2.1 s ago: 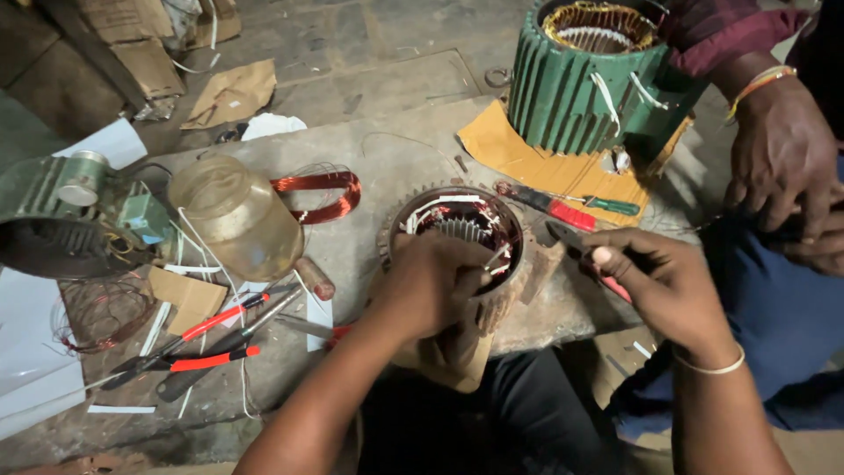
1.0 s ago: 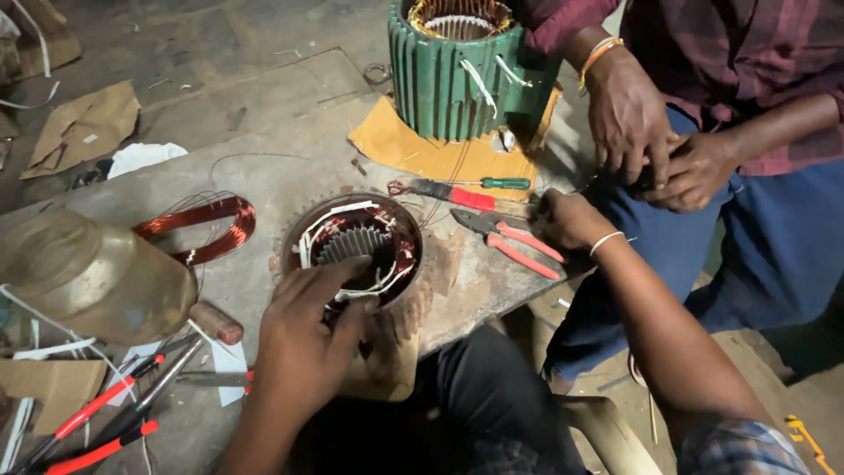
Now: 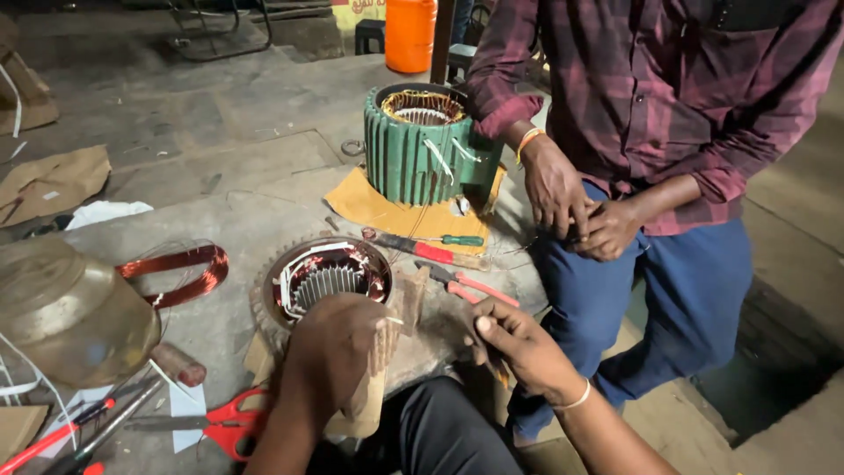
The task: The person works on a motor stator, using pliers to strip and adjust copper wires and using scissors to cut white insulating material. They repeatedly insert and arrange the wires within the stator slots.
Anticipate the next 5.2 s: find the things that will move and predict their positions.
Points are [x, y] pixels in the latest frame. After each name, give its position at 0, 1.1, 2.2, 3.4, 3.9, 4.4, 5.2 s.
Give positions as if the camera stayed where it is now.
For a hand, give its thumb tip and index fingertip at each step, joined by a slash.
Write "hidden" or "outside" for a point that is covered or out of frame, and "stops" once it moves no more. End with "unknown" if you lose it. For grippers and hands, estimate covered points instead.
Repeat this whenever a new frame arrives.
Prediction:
thin hacksaw blade scraper: [491, 348] [470, 266] [482, 293] [473, 263] [450, 331] [449, 363] [448, 411]
white-sleeved copper lead wire: [393, 321] [391, 341] [385, 350] [388, 344] [390, 343] [403, 336] [407, 330]
left hand: [370, 317]/[380, 307] [374, 336]/[380, 332] [371, 341]/[376, 341] [366, 343]/[376, 340] [372, 341]/[376, 339] [380, 339]/[376, 339] [385, 338]/[384, 336]
right hand: [478, 319]/[470, 323] [410, 354]/[429, 342] [410, 376]/[430, 355] [436, 374]/[434, 350] [403, 368]/[428, 360] [451, 355]/[454, 350] [438, 366]/[418, 338]

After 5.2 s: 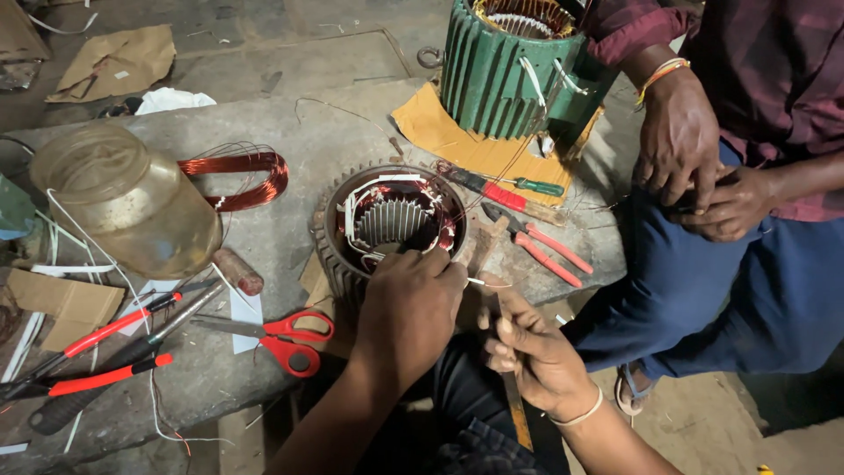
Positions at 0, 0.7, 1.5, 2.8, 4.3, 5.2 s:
thin hacksaw blade scraper: [506, 372] [524, 343] [563, 309] hidden [503, 364] [518, 309]
left hand: [455, 287]/[453, 285] [445, 292]/[456, 282] [433, 277]/[448, 279] [450, 284]/[446, 290] [454, 293]/[452, 293] [439, 289]/[453, 282]
right hand: [503, 325]/[484, 291] [497, 314]/[501, 282] [555, 320]/[552, 298] [541, 286]/[536, 280] [504, 322]/[484, 302] [505, 329]/[502, 291]

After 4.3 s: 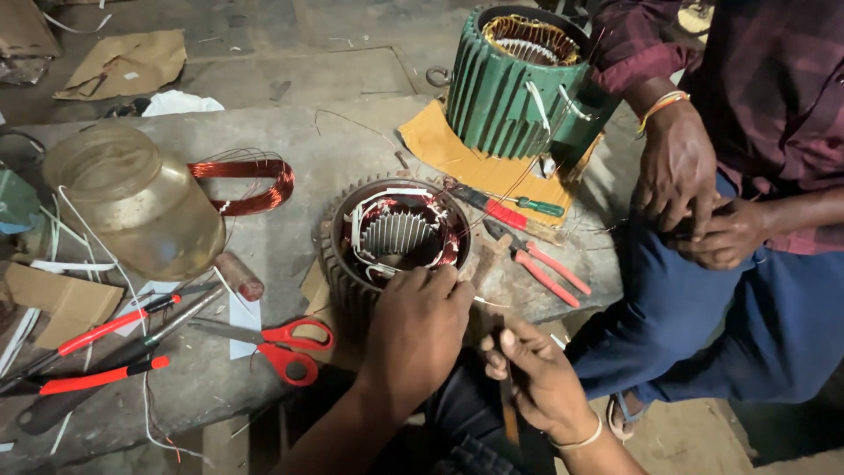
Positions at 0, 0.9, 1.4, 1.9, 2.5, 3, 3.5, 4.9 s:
thin hacksaw blade scraper: [505, 379] [522, 324] [534, 328] [531, 326] [562, 282] [562, 246] hidden [524, 309]
white-sleeved copper lead wire: [481, 301] [473, 305] [469, 302] [470, 304] [464, 309] [461, 309] [476, 302] [471, 294]
left hand: [461, 305]/[459, 305] [448, 301]/[461, 294] [448, 295]/[452, 298] [446, 293]/[457, 294] [443, 299]/[453, 298] [443, 299]/[452, 296] [460, 298]/[455, 301] [443, 281]/[461, 279]
right hand: [507, 337]/[487, 316] [507, 343]/[506, 305] [506, 335]/[502, 313] [533, 336]/[527, 313] [469, 323]/[506, 326] [478, 326]/[501, 301] [546, 326]/[532, 315] [515, 329]/[505, 287]

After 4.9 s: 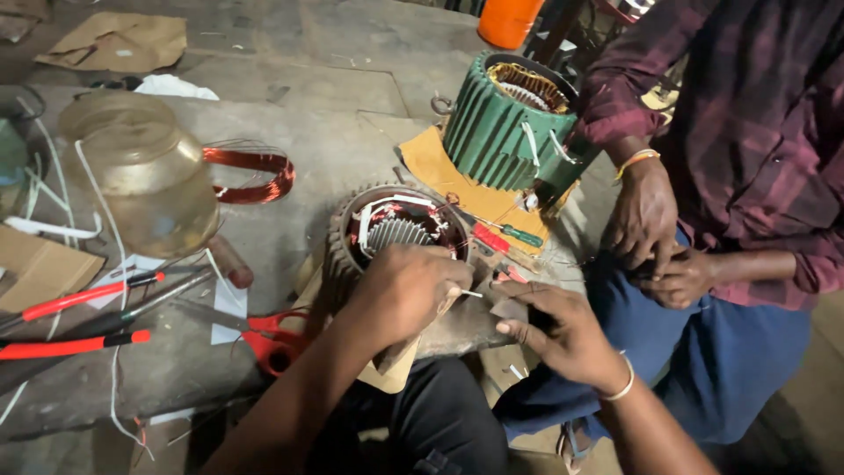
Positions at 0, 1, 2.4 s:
thin hacksaw blade scraper: [517, 313] [526, 349] [569, 284]
left hand: [447, 278]/[464, 278] [469, 283]/[478, 273] [419, 270]/[428, 257]
right hand: [507, 331]/[501, 290] [494, 318]/[491, 292] [550, 277]/[560, 266]

